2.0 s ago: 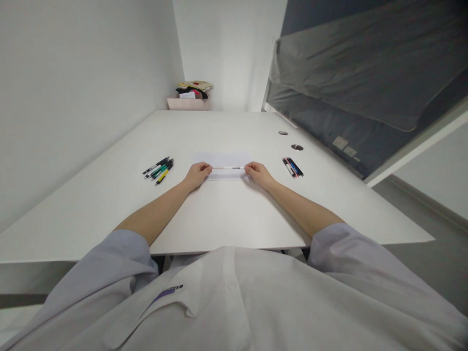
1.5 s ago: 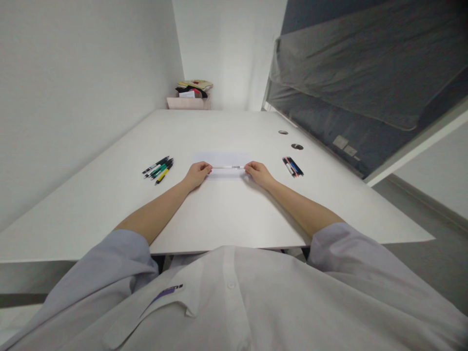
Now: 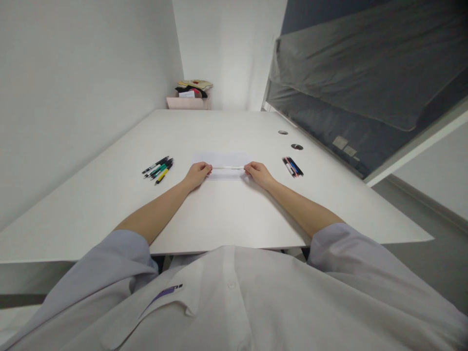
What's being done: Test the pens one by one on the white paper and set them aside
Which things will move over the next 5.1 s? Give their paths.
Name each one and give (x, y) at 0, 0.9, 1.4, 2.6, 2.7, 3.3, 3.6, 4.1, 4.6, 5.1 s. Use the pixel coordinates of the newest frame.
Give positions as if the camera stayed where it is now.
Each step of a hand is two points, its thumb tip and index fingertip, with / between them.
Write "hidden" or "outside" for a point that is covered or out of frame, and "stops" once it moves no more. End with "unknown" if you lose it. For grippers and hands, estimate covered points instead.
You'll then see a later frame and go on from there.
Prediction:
left hand: (213, 165)/(211, 172) (214, 165)/(211, 173) (213, 164)/(211, 172) (212, 167)/(211, 170) (212, 168)/(212, 169) (214, 170)/(214, 171) (214, 168)/(213, 175) (214, 166)/(214, 176) (216, 174)/(217, 172) (217, 174)/(218, 169)

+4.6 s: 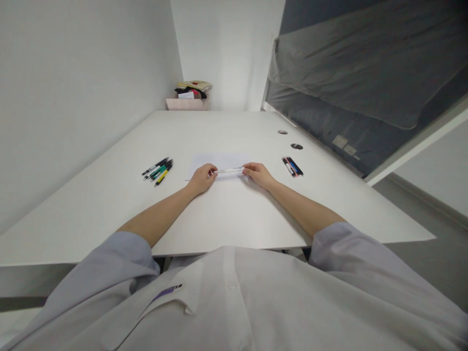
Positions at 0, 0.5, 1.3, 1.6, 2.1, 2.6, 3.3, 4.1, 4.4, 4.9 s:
white pen: (229, 170) (229, 170) (229, 170) (229, 170) (230, 169) (230, 170) (229, 172) (230, 169) (233, 167) (239, 167)
left hand: (216, 175)/(217, 173) (217, 175)/(217, 169) (216, 176)/(218, 168) (215, 171)/(220, 168) (218, 174)/(220, 171) (217, 170)/(221, 170) (220, 172)/(223, 172) (223, 171)/(226, 170) (220, 170)/(226, 166) (217, 168)/(222, 165)

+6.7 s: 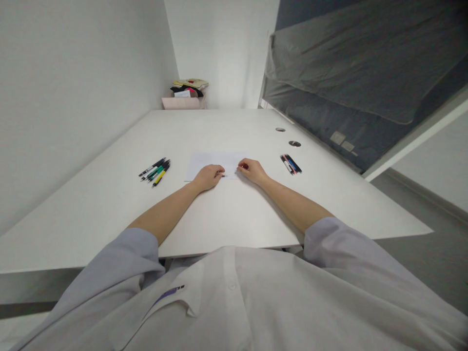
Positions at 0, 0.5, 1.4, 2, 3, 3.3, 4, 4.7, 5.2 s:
black ink refill: (224, 176) (222, 176) (219, 177) (219, 177) (221, 176) (224, 176) (233, 169) (230, 171) (229, 171)
left hand: (220, 175)/(224, 173) (221, 173)/(222, 170) (206, 167)/(205, 166) (205, 169)/(204, 165) (217, 171)/(218, 173) (217, 173)/(218, 173) (212, 171)/(215, 169) (220, 173)/(222, 171) (220, 173)/(222, 171)
right hand: (238, 169)/(238, 169) (239, 167)/(238, 170) (252, 165)/(250, 164) (251, 167)/(249, 166) (228, 178)/(225, 176) (233, 177)/(231, 178) (243, 170)/(240, 171) (235, 173)/(232, 173) (236, 173)/(228, 169)

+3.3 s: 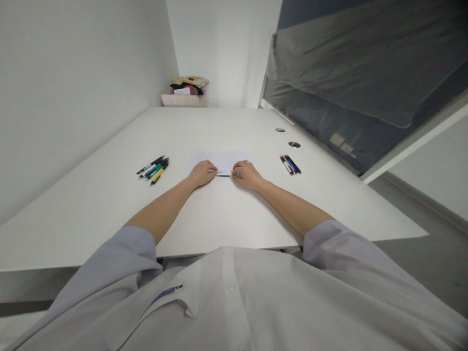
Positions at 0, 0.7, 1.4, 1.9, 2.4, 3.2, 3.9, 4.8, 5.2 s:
white pen: (244, 173) (244, 173) hidden hidden (243, 172) (231, 172) stops
black ink refill: (224, 175) (233, 168) (230, 170) (228, 170) (224, 168) hidden hidden hidden hidden
right hand: (233, 176)/(230, 177) (243, 169)/(240, 170) (235, 172)/(232, 173) (236, 173)/(228, 169) (244, 168)/(239, 165) (241, 173)/(238, 172) (236, 174)/(232, 172) stops

